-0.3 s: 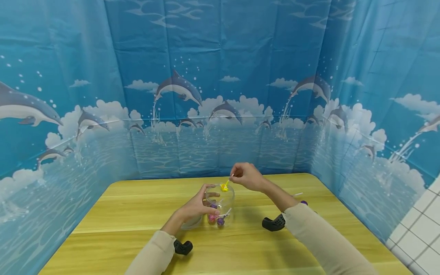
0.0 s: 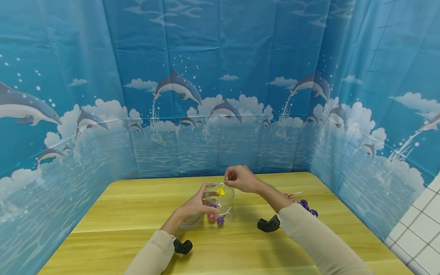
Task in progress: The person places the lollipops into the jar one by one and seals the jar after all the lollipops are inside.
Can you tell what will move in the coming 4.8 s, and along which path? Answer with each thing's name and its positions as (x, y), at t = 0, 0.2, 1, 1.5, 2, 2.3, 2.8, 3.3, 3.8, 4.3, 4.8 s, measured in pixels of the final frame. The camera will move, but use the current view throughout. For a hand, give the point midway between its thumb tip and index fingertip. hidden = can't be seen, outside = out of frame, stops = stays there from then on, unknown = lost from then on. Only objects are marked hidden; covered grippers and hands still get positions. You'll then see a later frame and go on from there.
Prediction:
yellow lollipop: (221, 192) (219, 196) (221, 210) stops
right hand: (231, 183) (229, 186) (226, 186) (231, 185) (241, 183) (249, 182) (264, 181) (283, 186) (302, 194) (316, 210) (323, 219)

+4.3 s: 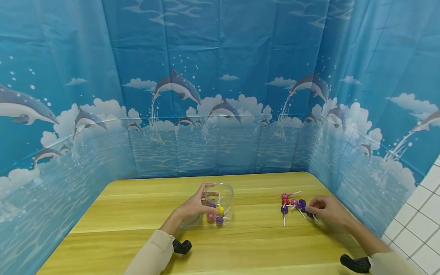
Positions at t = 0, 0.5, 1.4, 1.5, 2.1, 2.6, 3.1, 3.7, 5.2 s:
purple lollipop: (311, 215) (310, 214) (309, 205) (307, 202) (292, 195) (276, 191) (263, 187) (238, 184) (215, 206)
right hand: (313, 209) (320, 218) (319, 209) (318, 206) (304, 196) (288, 192) (275, 187) (250, 184) (218, 193)

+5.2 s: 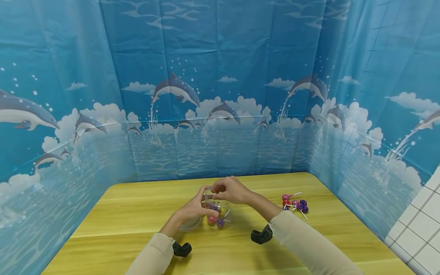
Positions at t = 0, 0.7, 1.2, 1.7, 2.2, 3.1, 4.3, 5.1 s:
purple lollipop: (305, 209) (305, 209) hidden hidden hidden hidden (298, 205) (268, 193)
right hand: (218, 195) (232, 190) (248, 189) (263, 189) (284, 192) (294, 204) (302, 195) (284, 186)

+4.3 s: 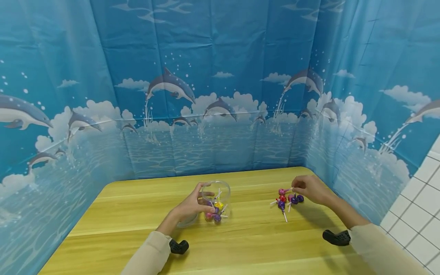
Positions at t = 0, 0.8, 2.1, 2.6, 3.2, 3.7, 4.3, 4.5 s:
purple lollipop: (294, 200) (265, 189) (228, 183) (214, 192) (210, 203) (210, 205) (210, 205) hidden
right hand: (299, 190) (281, 182) (242, 171) (226, 181) (216, 193) (219, 190) (235, 183) (243, 183)

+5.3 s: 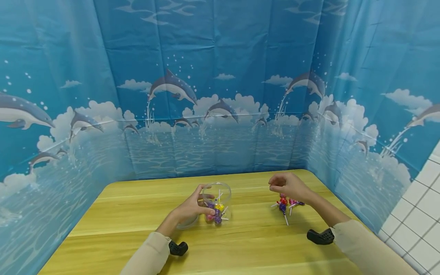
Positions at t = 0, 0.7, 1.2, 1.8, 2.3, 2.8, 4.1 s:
purple lollipop: (302, 203) (302, 203) (302, 205) (302, 206) (290, 194) (275, 189) (229, 181)
right hand: (276, 186) (294, 202) (295, 208) (298, 198) (302, 187) (291, 182) (245, 173)

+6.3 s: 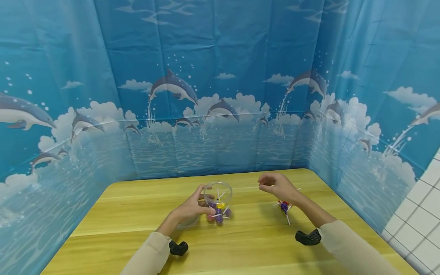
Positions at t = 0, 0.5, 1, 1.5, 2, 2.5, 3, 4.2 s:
purple lollipop: (284, 207) (284, 207) (284, 207) (281, 206) (283, 209) (287, 212) (280, 209) (258, 195)
right hand: (265, 185) (280, 194) (291, 207) (290, 220) (284, 217) (283, 204) (281, 197) (271, 188)

